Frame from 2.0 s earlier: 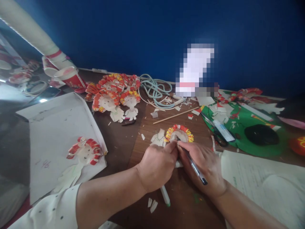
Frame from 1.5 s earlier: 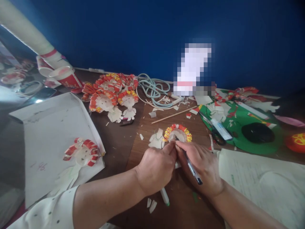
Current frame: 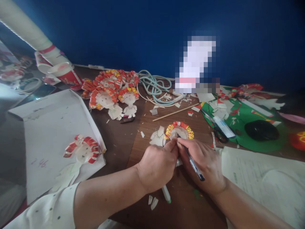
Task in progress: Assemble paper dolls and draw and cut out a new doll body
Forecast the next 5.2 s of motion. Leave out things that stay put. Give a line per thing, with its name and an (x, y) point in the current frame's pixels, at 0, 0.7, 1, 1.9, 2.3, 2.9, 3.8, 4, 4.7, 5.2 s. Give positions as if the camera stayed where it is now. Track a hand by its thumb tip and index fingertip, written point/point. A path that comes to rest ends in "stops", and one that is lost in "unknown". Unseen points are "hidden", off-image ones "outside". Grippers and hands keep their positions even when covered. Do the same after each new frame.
black pen: (193, 163) (193, 163) (193, 163) (193, 164) (193, 163) (194, 164) (194, 164) (194, 164) (195, 165) (200, 166)

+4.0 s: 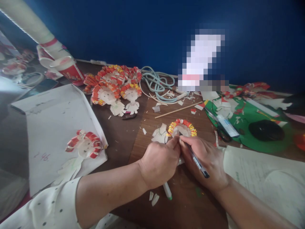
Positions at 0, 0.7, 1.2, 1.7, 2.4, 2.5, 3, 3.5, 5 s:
black pen: (197, 162) (198, 163) (203, 164) (201, 162) stops
right hand: (184, 145)/(181, 138) (183, 146)/(182, 140) (187, 147)/(187, 141) stops

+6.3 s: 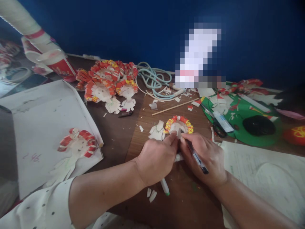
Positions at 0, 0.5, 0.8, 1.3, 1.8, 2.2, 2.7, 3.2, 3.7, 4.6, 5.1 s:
black pen: (196, 156) (200, 168) (204, 164) (203, 142) (203, 141) (221, 156) (205, 157) (201, 158) (200, 156) (199, 155) (198, 154)
right hand: (183, 142)/(183, 137) (181, 148)/(181, 143) (185, 144)/(186, 139) (189, 132)/(196, 118) (193, 132)/(199, 118) (207, 138)/(206, 119) (187, 144)/(187, 137) (184, 144)/(184, 138) (183, 143)/(183, 137) stops

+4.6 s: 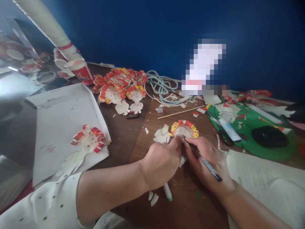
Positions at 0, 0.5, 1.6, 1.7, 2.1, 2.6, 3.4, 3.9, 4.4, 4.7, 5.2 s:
left hand: (175, 156)/(179, 145) (175, 156)/(179, 145) (177, 157)/(180, 147) (177, 157)/(180, 148) (177, 157)/(179, 148) (177, 158)/(179, 149) (175, 157)/(179, 148) (175, 157)/(178, 148) (176, 157)/(178, 149) (177, 157)/(178, 149) (177, 159)/(176, 152)

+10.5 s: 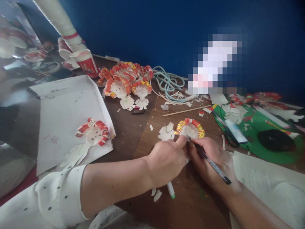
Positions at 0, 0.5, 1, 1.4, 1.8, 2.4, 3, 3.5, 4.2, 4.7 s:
paper doll head with red and yellow hair: (190, 130) (190, 130) (190, 131) (197, 133) (194, 128) (187, 116) (184, 121) (183, 120) (176, 110) (176, 111)
black pen: (210, 161) (228, 169) (216, 152) (253, 183) (299, 214) (223, 170) (222, 160) stops
left hand: (180, 158)/(178, 152) (180, 157)/(179, 150) (178, 153)/(181, 148) (185, 134)/(179, 111) (183, 129)/(183, 116) (181, 123)/(176, 118) (176, 123)/(176, 120) (177, 122)/(176, 119) (169, 115)/(168, 114) (169, 116)/(168, 114)
right hand: (191, 147)/(192, 141) (196, 144)/(198, 135) (200, 133)/(203, 124) (208, 133)/(215, 122) (217, 134)/(219, 123) (214, 140)/(208, 126) (220, 139)/(225, 122) (164, 175)/(171, 165) (174, 140)/(181, 141) (193, 141)/(194, 142)

